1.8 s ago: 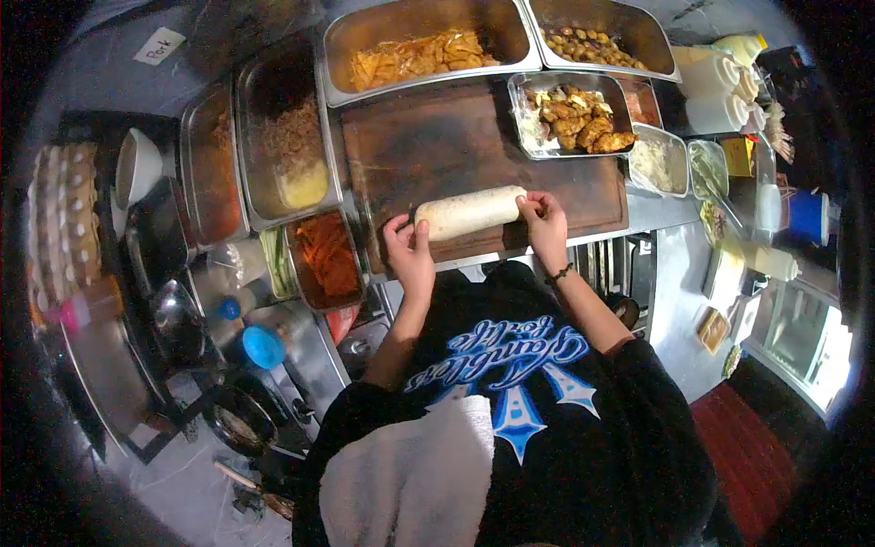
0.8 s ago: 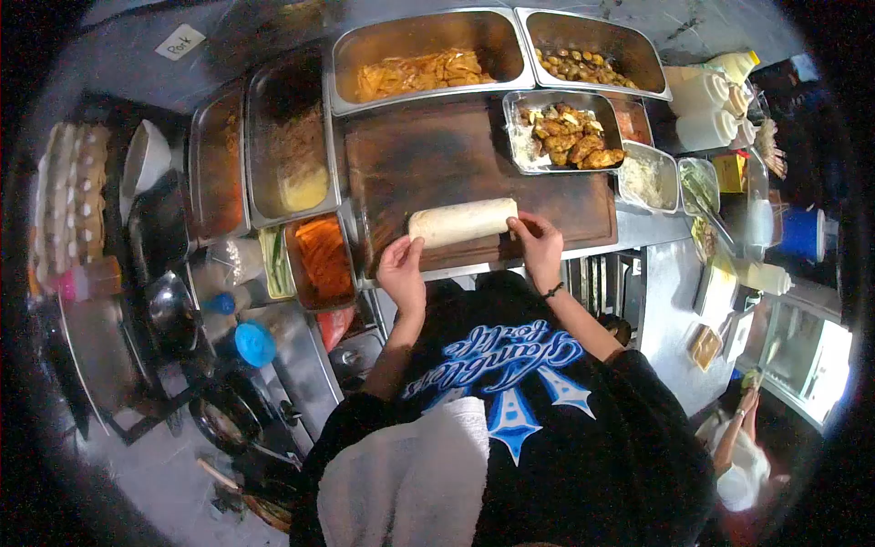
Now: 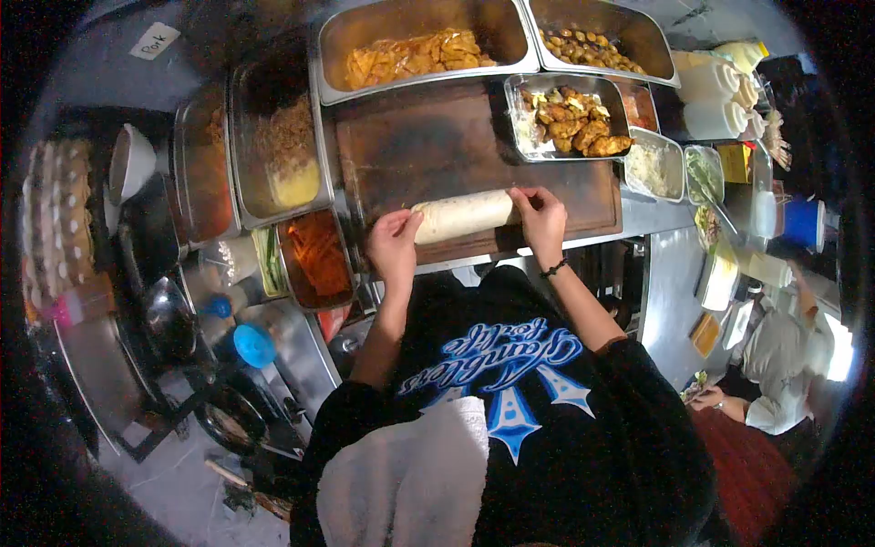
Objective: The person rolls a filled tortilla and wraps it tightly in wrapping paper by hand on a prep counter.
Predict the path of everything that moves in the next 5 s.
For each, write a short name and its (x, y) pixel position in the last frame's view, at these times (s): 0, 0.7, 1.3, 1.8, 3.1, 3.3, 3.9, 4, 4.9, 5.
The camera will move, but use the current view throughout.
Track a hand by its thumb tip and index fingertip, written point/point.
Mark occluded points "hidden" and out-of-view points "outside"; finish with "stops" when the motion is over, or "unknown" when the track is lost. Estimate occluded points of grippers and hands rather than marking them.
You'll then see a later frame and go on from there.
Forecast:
rolled tortilla wrap: (465, 216) (462, 217) (459, 215) (468, 214) (469, 217) (470, 216) (467, 214) (464, 214) (453, 215) (438, 217)
left hand: (416, 214)/(403, 211) (463, 239)/(452, 191) (443, 239)/(446, 192) (502, 233)/(501, 183) (502, 224)/(509, 186) (506, 227)/(511, 188) (508, 225)/(508, 185) (508, 223)/(508, 185) (453, 237)/(441, 188) (432, 232)/(403, 191)
right hand: (510, 191)/(517, 193) (472, 237)/(469, 192) (479, 232)/(476, 189) (531, 230)/(536, 217) (513, 220)/(524, 201) (521, 214)/(531, 196) (516, 224)/(521, 212) (514, 225)/(519, 216) (479, 234)/(470, 195) (474, 236)/(463, 188)

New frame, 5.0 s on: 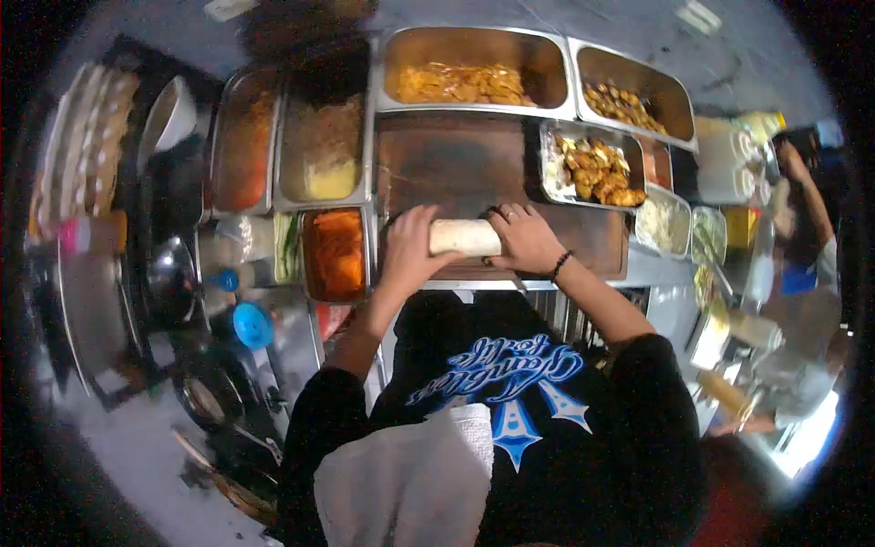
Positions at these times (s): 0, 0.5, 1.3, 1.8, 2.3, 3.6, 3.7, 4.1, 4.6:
rolled tortilla wrap: (462, 237) (481, 237) (482, 235) (481, 238) (488, 236) (484, 242) (485, 242) (497, 240) (498, 241)
left hand: (454, 249)/(435, 206) (441, 243)/(431, 233) (435, 233)/(435, 229) (434, 251)/(430, 244) (436, 238)/(413, 226) (462, 262)/(476, 220) (464, 259)/(478, 220) (514, 269)/(528, 221) (518, 253)/(535, 220)
right hand: (491, 261)/(489, 214) (451, 259)/(440, 217) (451, 258)/(440, 217) (457, 259)/(436, 230) (457, 264)/(441, 230) (511, 261)/(510, 222) (511, 262)/(511, 222) (556, 253)/(554, 249) (537, 230)/(535, 236)

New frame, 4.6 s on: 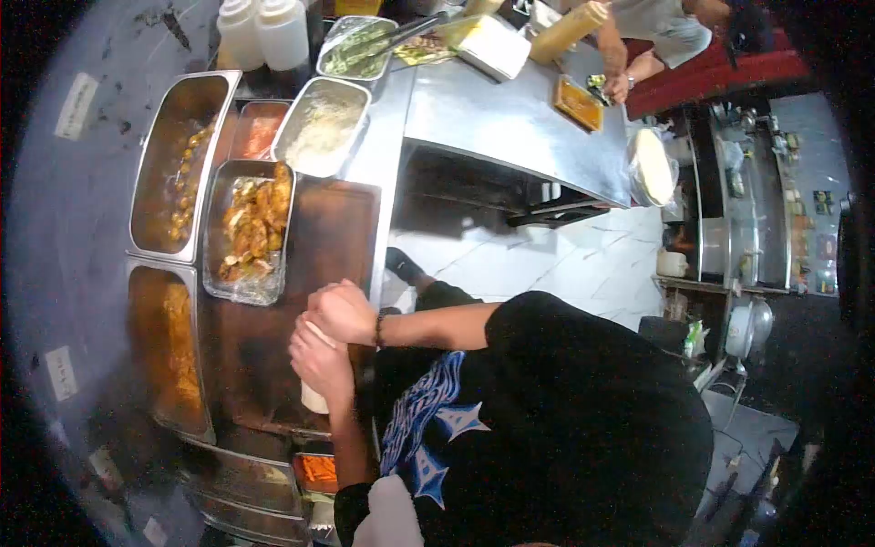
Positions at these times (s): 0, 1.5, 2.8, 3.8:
left hand: (334, 331)/(299, 316) (341, 327)/(298, 318) (347, 339)/(290, 329) (318, 366)/(317, 358)
right hand: (309, 315)/(317, 311) (328, 319)/(331, 312) (331, 343)/(301, 315) (352, 379)/(323, 358)

